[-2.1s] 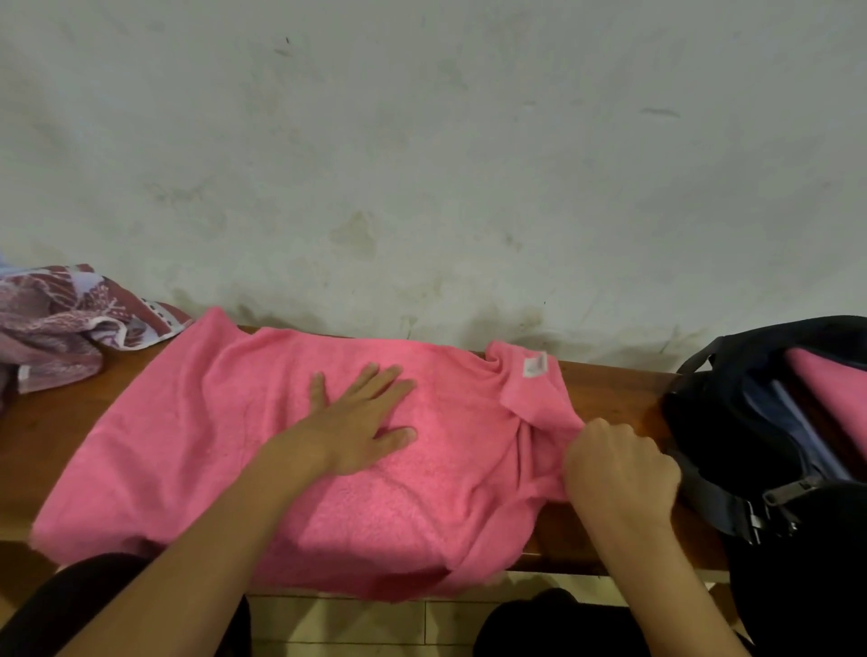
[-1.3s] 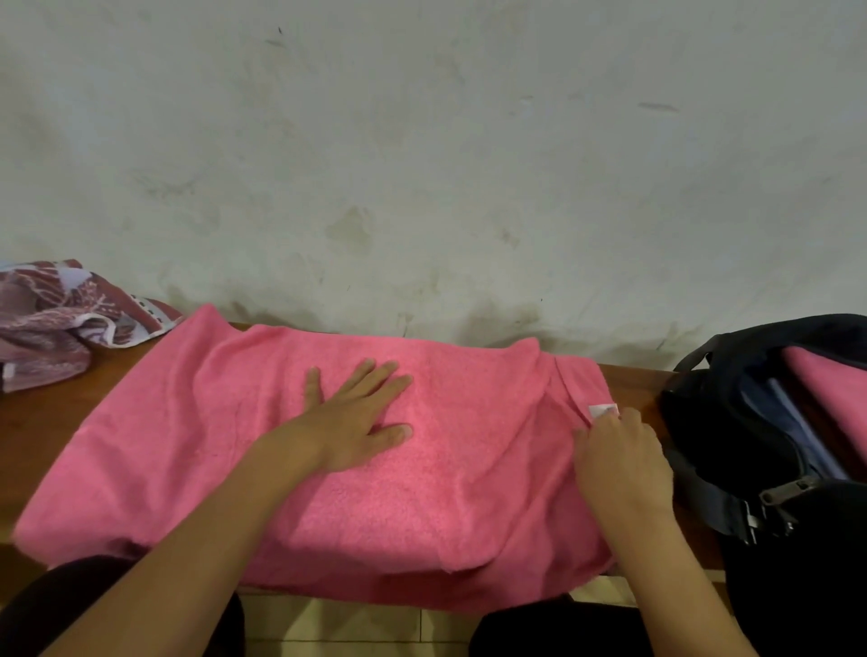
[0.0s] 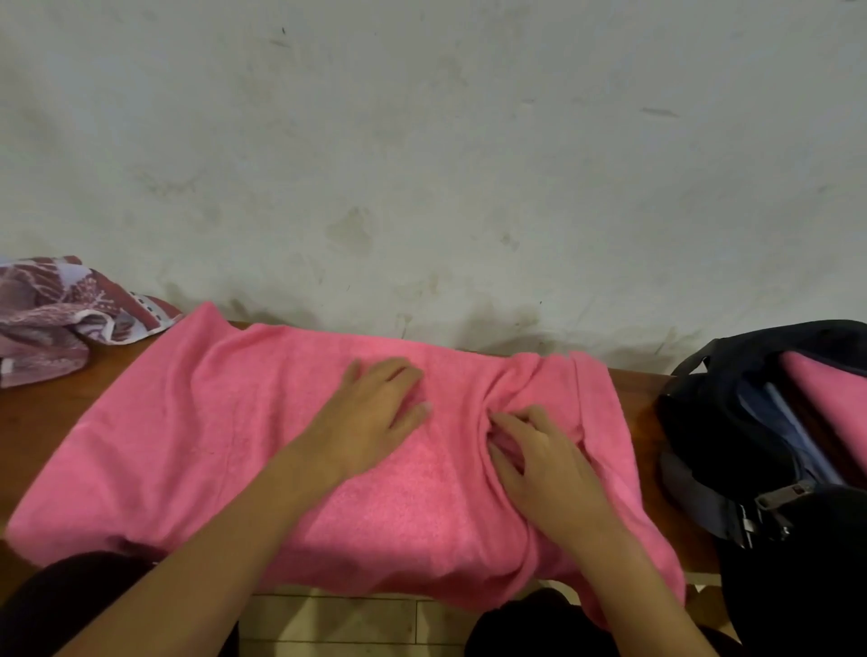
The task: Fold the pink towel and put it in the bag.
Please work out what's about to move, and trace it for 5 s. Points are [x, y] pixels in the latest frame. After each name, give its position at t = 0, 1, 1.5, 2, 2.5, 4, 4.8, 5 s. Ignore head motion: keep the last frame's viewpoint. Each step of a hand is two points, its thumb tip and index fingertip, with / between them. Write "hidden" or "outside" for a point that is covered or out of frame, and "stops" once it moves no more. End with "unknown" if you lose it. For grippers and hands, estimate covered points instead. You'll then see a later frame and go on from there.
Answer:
pink towel: [366, 467] [366, 465] [377, 467] [381, 463] [369, 455] [344, 450] [357, 456] [361, 457]
left hand: [435, 401]/[428, 374] [464, 472]/[451, 375] [434, 458]/[422, 370] [434, 393]/[449, 366] [285, 341]/[250, 320] [257, 348]/[238, 308] [208, 388]/[170, 344] [218, 391]/[177, 349]
right hand: [491, 442]/[486, 407] [546, 417]/[607, 405] [565, 388]/[602, 366] [590, 357]/[574, 361] [449, 360]/[458, 344] [429, 385]/[450, 341] [535, 410]/[562, 383] [517, 426]/[556, 387]

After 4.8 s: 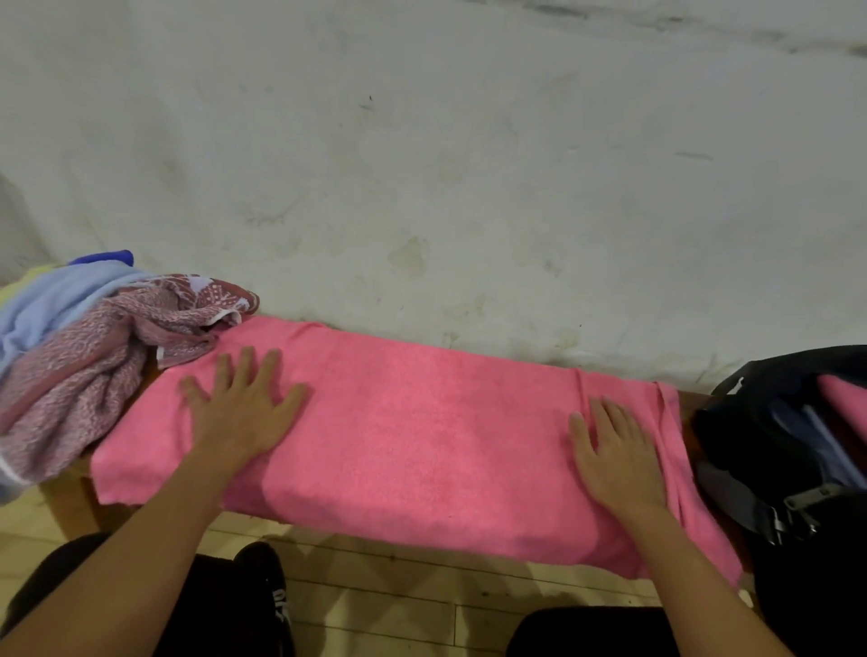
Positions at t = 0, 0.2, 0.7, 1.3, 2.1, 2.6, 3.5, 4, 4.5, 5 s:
pink towel: [420, 444] [423, 446] [427, 447] [419, 440] [421, 431] [432, 431] [445, 435] [443, 428] [423, 361] [480, 232]
left hand: [306, 379]/[273, 344] [313, 382]/[279, 348] [386, 422]/[367, 368] [460, 456]/[429, 392] [464, 447]/[440, 455] [456, 455]/[430, 469] [425, 400]/[418, 408] [393, 390]/[402, 390] [316, 292]/[311, 287] [327, 142]/[364, 140]
right hand: [577, 412]/[601, 394] [560, 427]/[596, 397] [536, 446]/[581, 410] [529, 408]/[564, 384] [438, 371]/[455, 388] [435, 373]/[457, 382] [504, 359]/[489, 338] [521, 349]/[515, 336] [533, 254]/[565, 276] [659, 152]/[635, 120]

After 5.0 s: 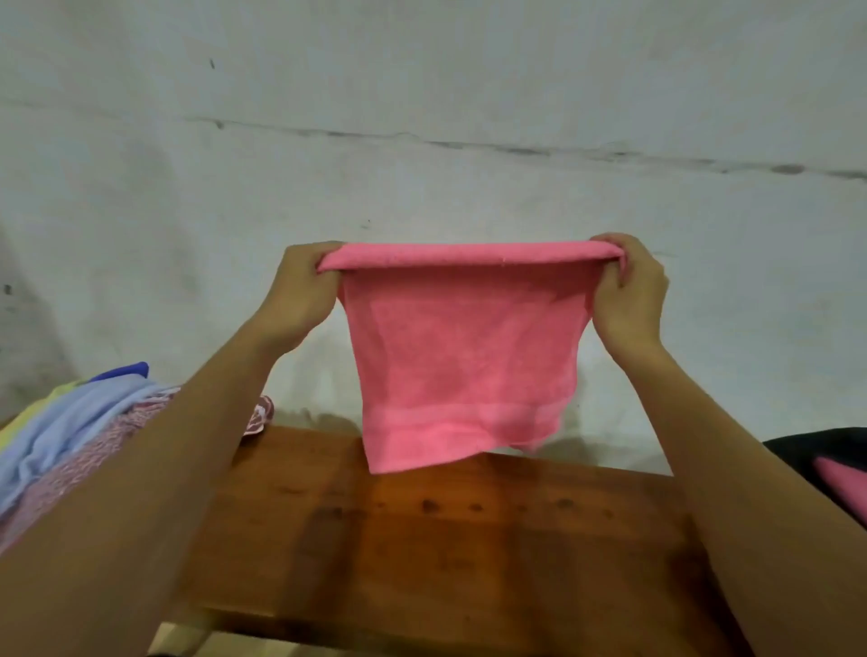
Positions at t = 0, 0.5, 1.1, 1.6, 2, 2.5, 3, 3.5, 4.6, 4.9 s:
pink towel: [467, 345] [455, 477] [450, 565] [439, 569] [428, 572] [429, 573] [439, 579] [441, 582] [439, 590] [443, 592]
left hand: [330, 279]/[361, 275] [341, 515]/[350, 511] [362, 588]/[365, 581] [348, 490]/[349, 478] [322, 520]/[303, 485] [338, 504]/[319, 511] [342, 505]/[333, 508] [355, 497]/[361, 502] [337, 481]/[339, 485] [352, 484]/[352, 492]
right hand: [617, 273]/[593, 246] [586, 464]/[574, 491] [522, 546]/[550, 620] [526, 518]/[556, 561] [515, 529]/[540, 470] [513, 521]/[526, 491] [561, 524]/[546, 502] [531, 501]/[540, 512] [549, 497]/[552, 506] [551, 503]/[553, 511]

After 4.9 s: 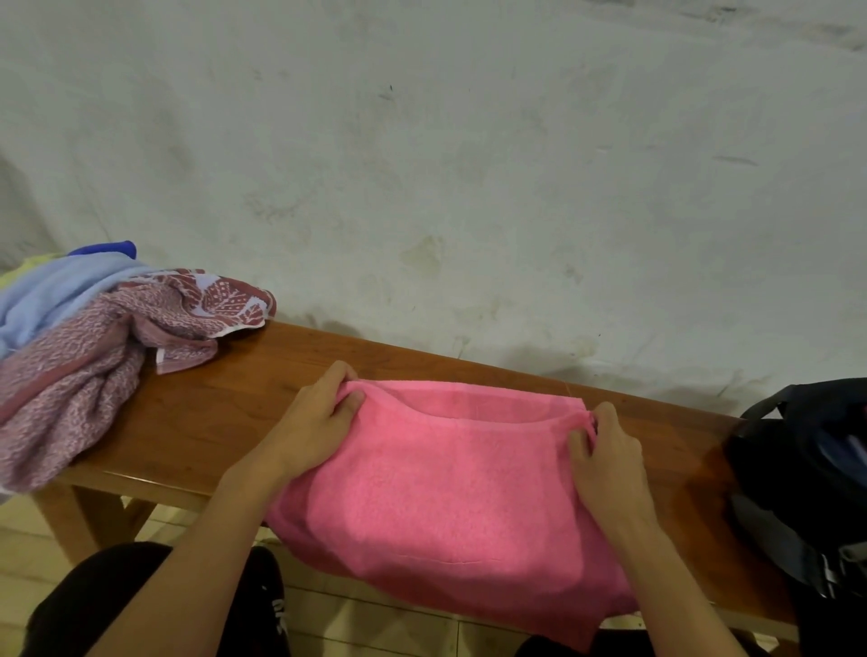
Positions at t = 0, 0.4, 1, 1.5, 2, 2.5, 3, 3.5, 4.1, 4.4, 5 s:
left hand: [362, 387]/[362, 396] [341, 381]/[345, 390] [333, 395]/[333, 397] [327, 384]/[329, 396] stops
right hand: [575, 425]/[577, 434] [594, 420]/[591, 425] [577, 431]/[577, 439] [567, 436]/[573, 442] [575, 433]/[574, 428] [575, 430]/[578, 434] [561, 440]/[565, 434] [555, 493]/[573, 485] [561, 479]/[585, 499] [570, 483]/[565, 469] [578, 433]/[573, 441]

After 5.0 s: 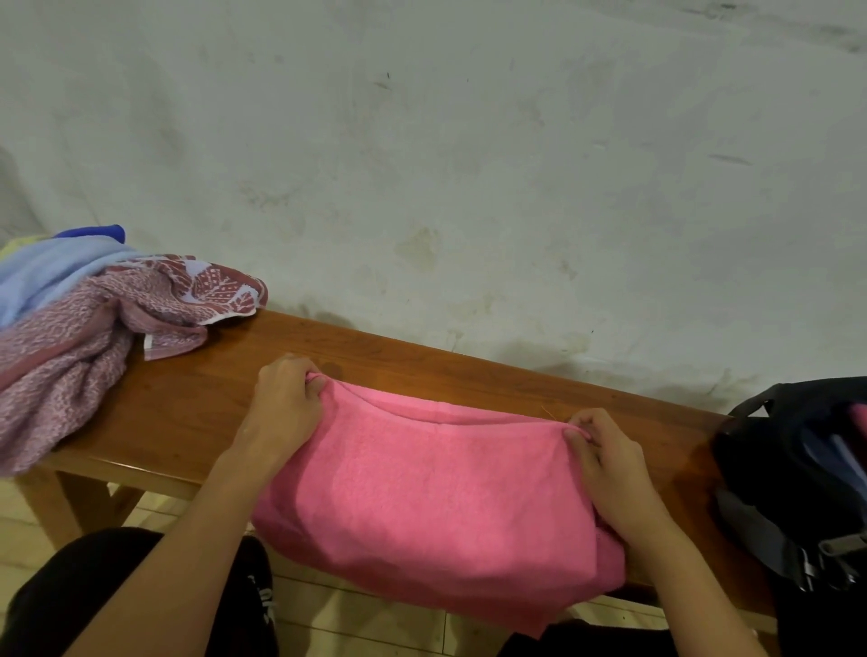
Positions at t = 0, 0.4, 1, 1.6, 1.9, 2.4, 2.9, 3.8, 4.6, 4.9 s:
pink towel: [439, 504] [438, 503] [438, 503] [438, 504] [438, 498] [440, 476] [464, 407] [512, 252] [453, 460] [449, 428]
left hand: [314, 374]/[322, 380] [312, 375]/[319, 382] [313, 380]/[324, 379] [301, 387]/[314, 390] [298, 381]/[309, 379] [288, 334]/[296, 332] [259, 154]/[266, 151] [308, 82]/[328, 86] [293, 457]/[297, 470] [309, 370]/[323, 376]
right hand: [568, 427]/[562, 434] [560, 421]/[572, 432] [565, 434]/[572, 440] [572, 444]/[579, 452] [580, 440]/[580, 445] [607, 391]/[617, 404] [721, 222]/[742, 220] [781, 158]/[771, 149] [605, 532]/[587, 525] [576, 424]/[573, 441]

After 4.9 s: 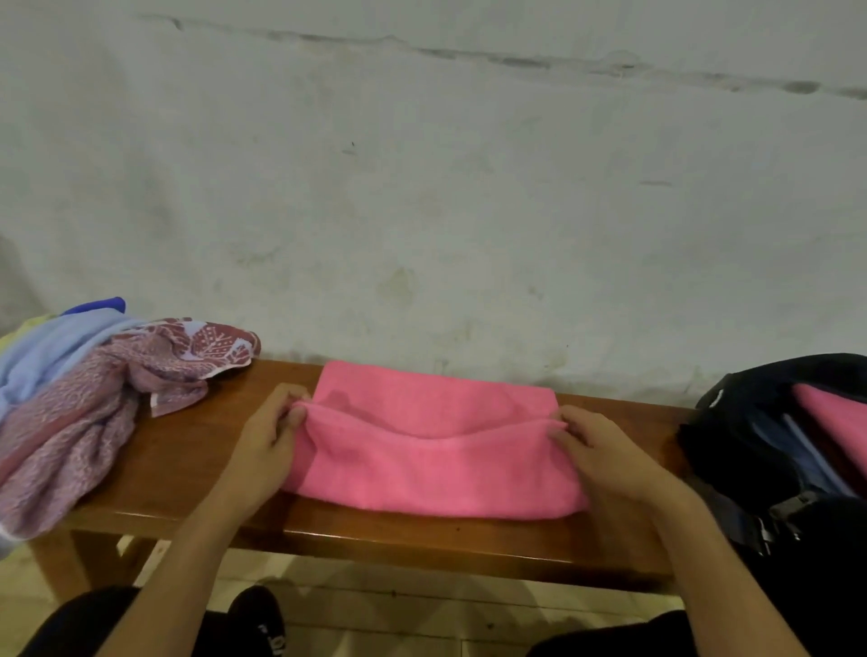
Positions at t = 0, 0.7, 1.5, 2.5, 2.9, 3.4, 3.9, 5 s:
pink towel: [433, 447] [436, 474] [440, 493] [443, 495] [472, 498] [471, 499] [438, 483] [443, 493]
left hand: [303, 408]/[315, 412] [303, 421]/[316, 426] [330, 422]/[343, 427] [328, 438]/[341, 447] [387, 487]/[408, 491] [414, 499]/[431, 506] [321, 426]/[332, 427] [317, 421]/[327, 426]
right hand: [548, 430]/[547, 446] [558, 442]/[551, 442] [540, 451]/[533, 450] [542, 454]/[534, 452] [541, 453]/[534, 452] [541, 453]/[532, 453] [543, 447]/[536, 452] [566, 430]/[565, 440]

